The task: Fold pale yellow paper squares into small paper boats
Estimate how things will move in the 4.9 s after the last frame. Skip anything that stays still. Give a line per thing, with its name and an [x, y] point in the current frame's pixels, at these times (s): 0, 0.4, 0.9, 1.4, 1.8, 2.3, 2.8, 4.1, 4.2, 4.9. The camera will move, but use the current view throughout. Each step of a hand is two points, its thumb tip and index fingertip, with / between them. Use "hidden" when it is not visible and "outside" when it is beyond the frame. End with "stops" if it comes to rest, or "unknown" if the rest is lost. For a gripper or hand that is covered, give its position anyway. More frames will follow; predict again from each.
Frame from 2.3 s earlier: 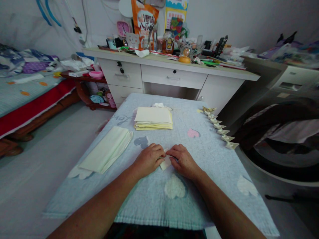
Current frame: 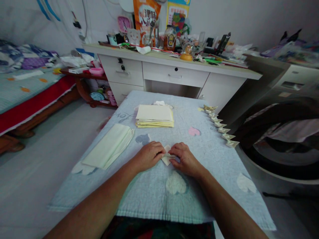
left hand: [164, 154]/[165, 157] [162, 155]/[162, 156] [163, 153]/[161, 154] [163, 150]/[161, 153] [163, 150]/[159, 153] [163, 150]/[159, 153] [164, 150]/[169, 149] [163, 150]/[169, 149] [162, 150]/[168, 149] [161, 151]/[158, 150]
right hand: [170, 160]/[168, 156] [171, 156]/[170, 157] [173, 153]/[173, 155] [173, 151]/[174, 154] [173, 150]/[175, 154] [173, 151]/[175, 155] [173, 151]/[176, 154] [167, 150]/[173, 137] stops

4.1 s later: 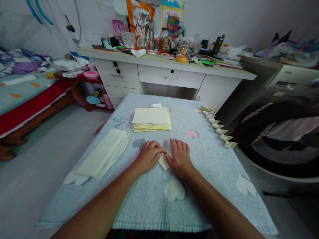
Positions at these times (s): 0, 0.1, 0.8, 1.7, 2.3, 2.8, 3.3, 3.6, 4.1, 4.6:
folded pale yellow paper: [165, 160] [165, 160] [164, 160] [165, 160] [166, 159] [166, 159] [167, 157] [168, 147] [168, 151] [166, 155]
left hand: [161, 155]/[167, 153] [159, 155]/[166, 153] [159, 155]/[156, 155] [162, 155]/[168, 149] [162, 157]/[167, 152] [162, 157]/[166, 147] [165, 153]/[164, 154] [167, 151]/[165, 149] [165, 153]/[165, 147] [161, 159]/[164, 160]
right hand: [165, 155]/[170, 140] [166, 155]/[170, 140] [165, 156]/[170, 138] [166, 154]/[173, 137] [172, 155]/[178, 136] [173, 157]/[174, 150] [173, 154]/[172, 149] [169, 154]/[171, 148] [173, 154]/[171, 155] [171, 157]/[167, 158]

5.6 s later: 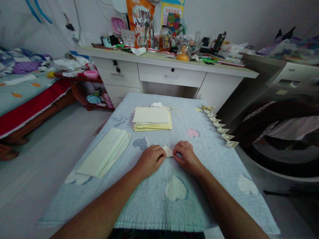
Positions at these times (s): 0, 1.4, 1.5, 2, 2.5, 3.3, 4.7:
left hand: [165, 157]/[165, 160] [160, 152]/[157, 155] [160, 153]/[157, 155] [158, 152]/[157, 155] [162, 153]/[169, 150] stops
right hand: [175, 156]/[173, 155] [172, 151]/[174, 154] [172, 151]/[174, 153] [172, 151]/[175, 154] [172, 151]/[175, 153] [176, 151]/[177, 152] [168, 151]/[171, 142]

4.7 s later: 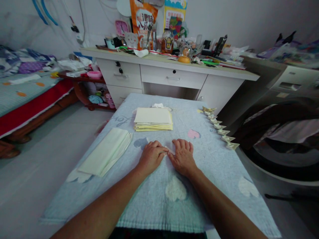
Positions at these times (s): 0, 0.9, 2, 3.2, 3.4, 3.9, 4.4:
left hand: [165, 153]/[169, 151] [160, 149]/[158, 148] [161, 155]/[169, 152] [160, 155]/[166, 146] [161, 154]/[163, 149] [161, 156]/[162, 153] [162, 152]/[165, 150]
right hand: [168, 152]/[172, 143] [168, 152]/[172, 138] [172, 151]/[177, 136] [168, 152]/[172, 134] [168, 153]/[171, 135] [169, 154]/[169, 150] [170, 153]/[170, 154]

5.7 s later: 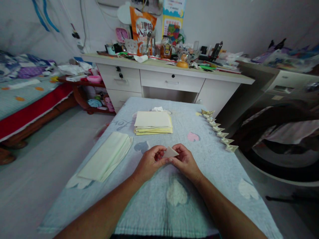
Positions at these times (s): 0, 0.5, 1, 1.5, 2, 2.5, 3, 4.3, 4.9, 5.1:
folded pale yellow paper: [170, 153] [171, 153] [171, 153] [168, 155] [168, 156] [167, 156] [168, 157] [167, 158] [167, 160] [166, 160]
left hand: [170, 159]/[167, 152] [170, 159]/[168, 154] [170, 158]/[168, 154] [167, 156]/[168, 149] [165, 156]/[168, 150] [169, 158]/[164, 144] [169, 158]/[167, 161] [167, 154]/[167, 156] [162, 159]/[166, 158] [163, 159]/[165, 159]
right hand: [169, 159]/[172, 153] [170, 158]/[173, 153] [170, 157]/[172, 153] [173, 157]/[171, 151] [175, 157]/[169, 153] [171, 155]/[171, 150] [169, 156]/[171, 161] [168, 156]/[169, 161] [171, 158]/[168, 155] [171, 158]/[169, 156]

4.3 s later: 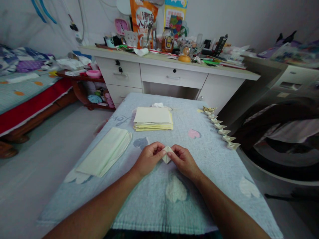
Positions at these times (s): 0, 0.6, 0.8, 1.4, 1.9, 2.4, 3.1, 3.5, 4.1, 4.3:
left hand: [167, 151]/[167, 152] [162, 155]/[166, 155] [163, 155]/[165, 156] [162, 161]/[166, 157] [164, 159]/[164, 159] [164, 159]/[164, 159] [162, 155]/[159, 157] stops
right hand: [168, 153]/[169, 157] [171, 154]/[168, 152] [170, 154]/[169, 152] [171, 163]/[167, 157] [169, 160]/[167, 158] [169, 156]/[167, 157] [170, 154]/[170, 155] stops

